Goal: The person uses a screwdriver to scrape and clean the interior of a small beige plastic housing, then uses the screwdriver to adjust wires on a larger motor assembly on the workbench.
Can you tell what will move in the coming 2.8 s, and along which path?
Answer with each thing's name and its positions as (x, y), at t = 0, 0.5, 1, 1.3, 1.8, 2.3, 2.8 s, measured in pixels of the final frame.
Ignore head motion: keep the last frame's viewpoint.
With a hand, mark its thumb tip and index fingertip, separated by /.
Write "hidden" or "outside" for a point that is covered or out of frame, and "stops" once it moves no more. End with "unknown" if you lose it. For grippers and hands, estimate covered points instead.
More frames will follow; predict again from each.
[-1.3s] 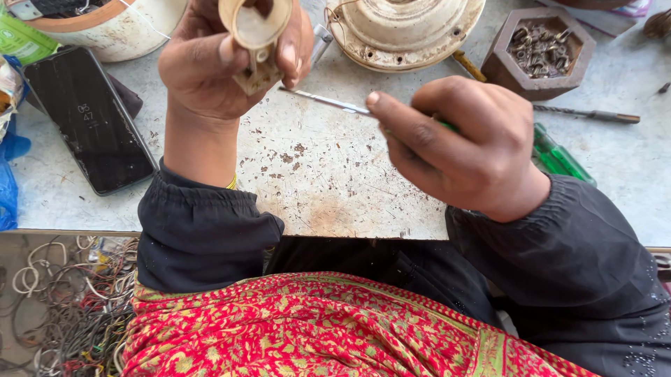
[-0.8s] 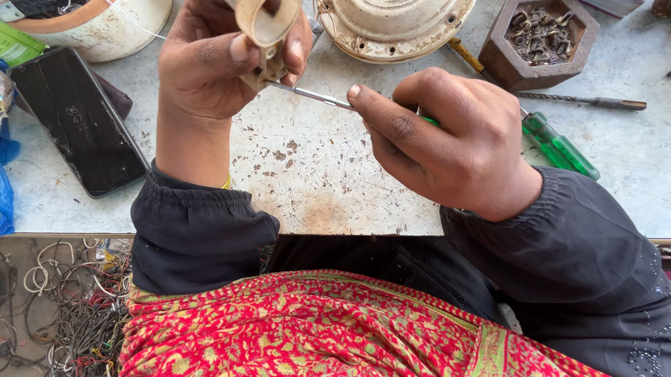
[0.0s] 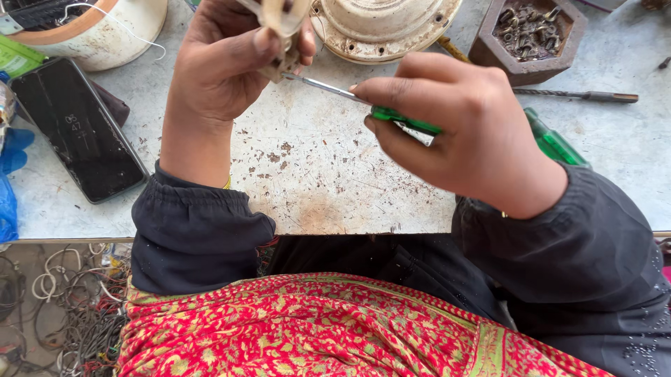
small beige plastic housing: (281, 29) (233, 41) (246, 35) (266, 33) (236, 31) (272, 30) (275, 33)
green-handled screwdriver with thin shaft: (359, 98) (344, 113) (342, 105) (344, 100) (340, 103) (341, 95) (359, 102)
left hand: (263, 34)/(274, 27) (207, 49)/(234, 27) (224, 47)/(243, 19) (240, 48)/(253, 27) (207, 39)/(225, 18) (250, 44)/(263, 26) (251, 38)/(266, 19)

